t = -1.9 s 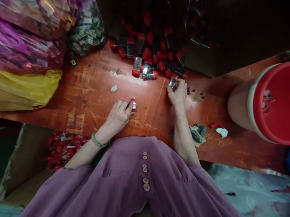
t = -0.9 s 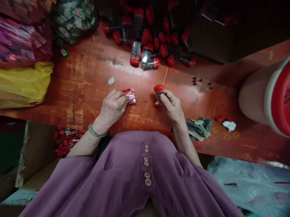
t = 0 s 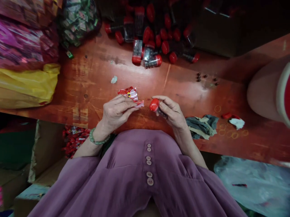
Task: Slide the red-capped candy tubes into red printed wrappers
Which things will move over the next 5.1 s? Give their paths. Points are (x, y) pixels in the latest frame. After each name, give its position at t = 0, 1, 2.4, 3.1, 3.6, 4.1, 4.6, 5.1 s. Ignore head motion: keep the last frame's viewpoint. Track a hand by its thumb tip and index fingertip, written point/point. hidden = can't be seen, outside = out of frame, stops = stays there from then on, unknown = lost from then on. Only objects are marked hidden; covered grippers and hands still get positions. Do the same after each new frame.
red-capped candy tube: (156, 107) (155, 117) (151, 109) (152, 111) (151, 111) (151, 107) (152, 109) (155, 104)
red printed wrapper: (137, 104) (144, 115) (137, 102) (138, 101) (138, 105) (142, 94) (144, 97) (144, 94)
left hand: (140, 108)/(139, 106) (143, 119)/(148, 118) (146, 105)/(146, 107) (148, 105)/(147, 106) (149, 111)/(150, 106) (143, 104)/(147, 107) (140, 100)/(148, 107) (144, 97)/(151, 101)
right hand: (159, 103)/(152, 98) (151, 111)/(144, 111) (147, 114)/(146, 102) (150, 115)/(149, 105) (150, 116)/(148, 112) (151, 112)/(149, 108) (152, 112)/(150, 110) (157, 106)/(155, 107)

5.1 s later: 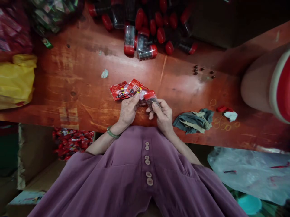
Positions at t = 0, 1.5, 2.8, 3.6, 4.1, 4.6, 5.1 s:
red-capped candy tube: (151, 100) (150, 101) (154, 97) (148, 104) (117, 119) hidden hidden
red printed wrapper: (139, 89) (141, 90) (148, 89) (139, 102) (114, 118) hidden hidden
stack of red printed wrappers: (121, 91) (121, 91) (121, 91) (121, 91) (121, 91) (120, 91) (124, 84)
left hand: (139, 93)/(146, 97) (153, 95)/(153, 96) (155, 98)/(153, 105) (149, 105)/(148, 107) (126, 123)/(127, 119) (63, 139)/(53, 129) (119, 96)/(128, 90)
right hand: (153, 102)/(151, 103) (149, 105)/(147, 101) (154, 101)/(152, 101) (149, 110)/(150, 105) (124, 126)/(134, 120) (130, 95)/(123, 92) (127, 96)/(126, 97)

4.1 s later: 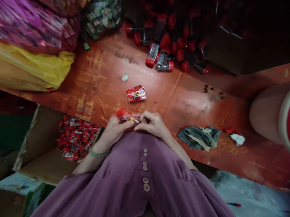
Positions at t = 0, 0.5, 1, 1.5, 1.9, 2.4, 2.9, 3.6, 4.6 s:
red-capped candy tube: (165, 66) (165, 66) (165, 66) (167, 67) (166, 71) (167, 81) (170, 94) (161, 104) (151, 102)
red printed wrapper: hidden hidden hidden hidden hidden (140, 91) (143, 93) (145, 104) (141, 111)
stack of red printed wrappers: (136, 94) (136, 94) (141, 90) (138, 90) stops
left hand: (138, 122)/(138, 120) (78, 126)/(72, 115) (134, 98)/(143, 94) (141, 98)/(144, 95) (139, 93)/(138, 99) (139, 94)/(140, 98) (142, 96)/(144, 97) (147, 105)/(144, 104) (142, 117)/(144, 116)
right hand: (135, 125)/(144, 122) (143, 99)/(138, 95) (141, 99)/(139, 100) (166, 70)/(159, 68) (163, 73)/(163, 69) (176, 89)/(172, 78) (171, 99)/(177, 90) (164, 108)/(162, 102) (152, 104)/(152, 99)

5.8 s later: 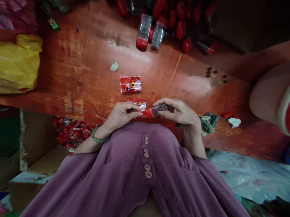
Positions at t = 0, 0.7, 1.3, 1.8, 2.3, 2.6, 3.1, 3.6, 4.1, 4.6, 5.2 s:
red-capped candy tube: (156, 110) (150, 110) (154, 112) (155, 105) (155, 101) (153, 99) (154, 94) (154, 95) (148, 96) (58, 131) hidden
red printed wrapper: (138, 112) (138, 112) (143, 113) (140, 98) (139, 86) (137, 84) (140, 81) (139, 82) (144, 93) (61, 132) hidden
left hand: (144, 113)/(142, 112) (146, 117)/(148, 114) (146, 112)/(150, 108) (149, 104)/(147, 106) (147, 95)/(144, 95) (149, 94)/(148, 91) (153, 92)/(152, 88) (150, 88)/(149, 85) (154, 99)/(154, 100) (73, 133)/(68, 131) (141, 110)/(142, 104)
right hand: (158, 113)/(153, 108) (151, 112)/(147, 108) (155, 114)/(152, 107) (153, 111)/(154, 100) (152, 105)/(153, 94) (150, 104)/(151, 96) (153, 99)/(152, 93) (150, 101)/(150, 89) (148, 105)/(155, 99) (144, 112)/(145, 105) (144, 108)/(144, 108)

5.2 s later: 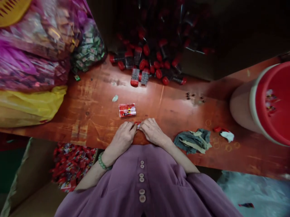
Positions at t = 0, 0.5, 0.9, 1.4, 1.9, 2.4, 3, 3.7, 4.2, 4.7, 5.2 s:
red-capped candy tube: (145, 77) (146, 77) (150, 96) (157, 127) (154, 138) (150, 133) (147, 132) (140, 125) (142, 117) (144, 115) (146, 117)
red printed wrapper: (138, 125) (140, 128) (140, 128) (139, 129) (141, 135) (142, 133) (136, 129) (132, 117) (133, 110) (132, 106) (130, 107)
left hand: (137, 131)/(138, 126) (139, 131)/(140, 130) (137, 131)/(139, 131) (136, 131)/(137, 130) (137, 136)/(141, 136) (140, 136)/(145, 131) (137, 139)/(130, 121) (138, 123)/(138, 121) (141, 117)/(140, 114) (140, 113)/(139, 111) (138, 110)/(141, 109)
right hand: (140, 129)/(140, 129) (142, 78)/(149, 75) unknown

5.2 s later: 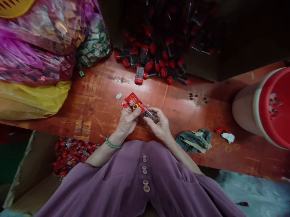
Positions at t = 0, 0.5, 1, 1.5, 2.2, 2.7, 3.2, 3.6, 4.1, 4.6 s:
red-capped candy tube: (150, 115) (147, 112) (148, 108) (142, 109) (143, 112) (143, 114) (142, 116) (146, 122) (143, 123) (147, 122)
red printed wrapper: (135, 104) (133, 103) (135, 95) (136, 95) (133, 99) (134, 102) (134, 106) (138, 111) (135, 113) (135, 112)
left hand: (143, 107)/(145, 107) (146, 105)/(147, 104) (140, 103)/(145, 103) (139, 106)/(144, 107) (135, 107)/(139, 106) (141, 107)/(139, 109) (138, 112)/(141, 114) (143, 119)/(144, 118) (143, 122)/(144, 114) (141, 119)/(141, 115)
right hand: (144, 118)/(146, 109) (142, 115)/(144, 109) (142, 111)/(144, 105) (143, 113)/(142, 105) (141, 116)/(141, 107) (140, 119)/(141, 106) (142, 122)/(141, 110) (142, 127)/(143, 114) (142, 128)/(146, 121) (144, 126)/(146, 119)

